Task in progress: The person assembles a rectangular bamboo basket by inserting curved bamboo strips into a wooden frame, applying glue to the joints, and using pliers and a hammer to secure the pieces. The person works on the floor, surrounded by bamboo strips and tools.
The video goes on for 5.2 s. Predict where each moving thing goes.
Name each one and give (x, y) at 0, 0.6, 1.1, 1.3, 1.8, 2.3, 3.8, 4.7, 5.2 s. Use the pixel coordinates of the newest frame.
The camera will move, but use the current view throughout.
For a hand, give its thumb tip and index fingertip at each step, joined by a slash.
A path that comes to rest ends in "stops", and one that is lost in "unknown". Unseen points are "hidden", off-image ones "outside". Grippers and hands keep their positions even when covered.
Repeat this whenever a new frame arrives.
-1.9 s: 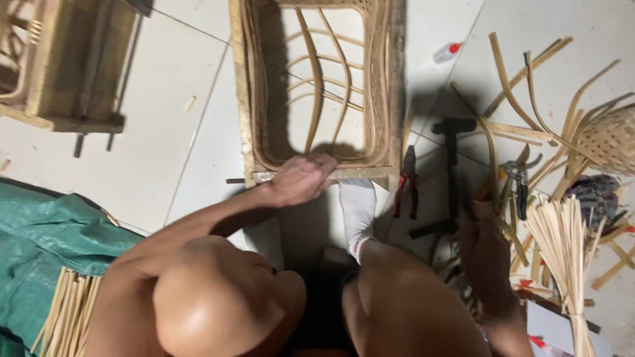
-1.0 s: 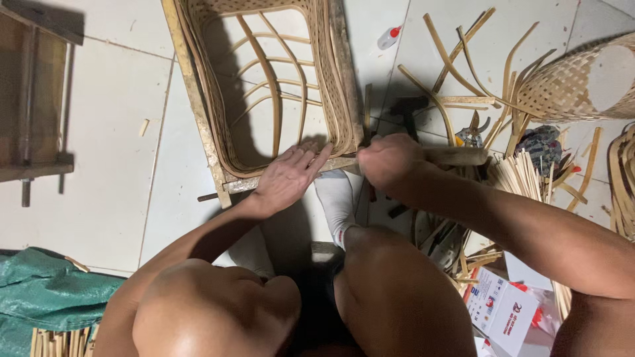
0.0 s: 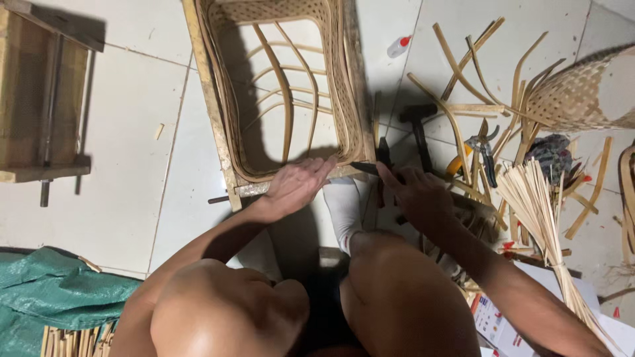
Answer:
knife with long wooden handle: (422, 188) (367, 182) (289, 186) (283, 181) (289, 177) (229, 50) outside outside outside
wooden frame holding woven bamboo basket: (280, 89) (266, 83) (263, 76) (259, 74) (262, 73) (265, 72) (268, 65) stops
left hand: (322, 178)/(333, 153) (200, 141)/(187, 119) (220, 158)/(194, 135) (221, 157)/(192, 134) (226, 155)/(193, 132) (229, 146)/(194, 133) (218, 72)/(170, 46) (208, 64)/(168, 17) (208, 66)/(168, 20)
right hand: (401, 189)/(380, 162) (352, 195)/(324, 163) (243, 196)/(244, 177) (241, 190)/(248, 180) (258, 192)/(250, 173) (231, 104)/(220, 88) outside outside outside

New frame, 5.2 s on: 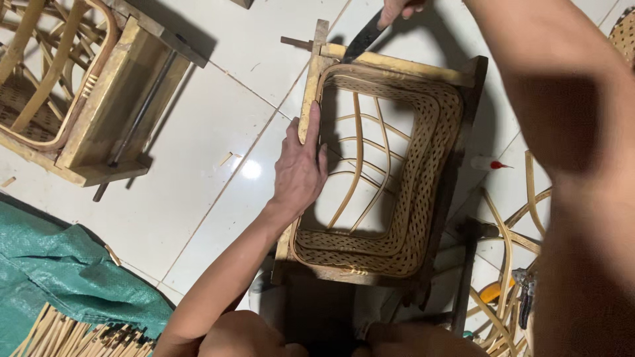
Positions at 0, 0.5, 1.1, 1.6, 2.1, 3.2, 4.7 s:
knife with long wooden handle: (385, 17) (412, 22) (387, 38) (347, 46) (328, 50) hidden hidden
left hand: (323, 148)/(311, 103) (335, 156)/(317, 112) (332, 157)/(323, 117) (328, 156)/(323, 118) (326, 156)/(320, 119) (323, 142)/(307, 120) (458, 99)/(441, 59)
right hand: (401, 23)/(403, 19) (411, 38)/(413, 21) (385, 73)/(375, 65) (357, 69)/(356, 57) (356, 78)/(350, 56) (546, 86)/(541, 89) unknown

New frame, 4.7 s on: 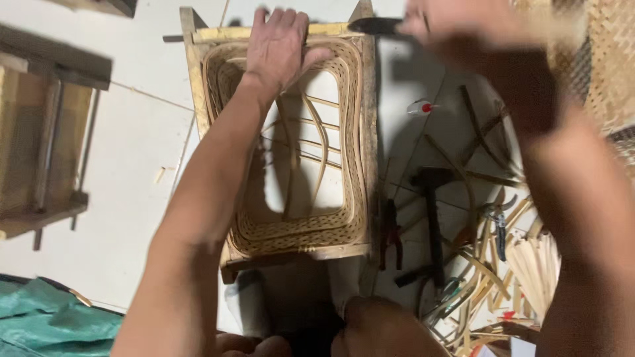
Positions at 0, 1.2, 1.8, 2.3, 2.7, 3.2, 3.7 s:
knife with long wooden handle: hidden (409, 141) (455, 185) (422, 312) (432, 282) (421, 261) (441, 312)
wooden frame holding woven bamboo basket: (290, 144) (281, 140) (280, 150) (287, 165) (284, 159) (277, 163) (286, 161)
left hand: (335, 53)/(306, 19) (382, 150)/(331, 117) (372, 151)/(337, 119) (362, 183)/(336, 127) (304, 271)/(304, 234) stops

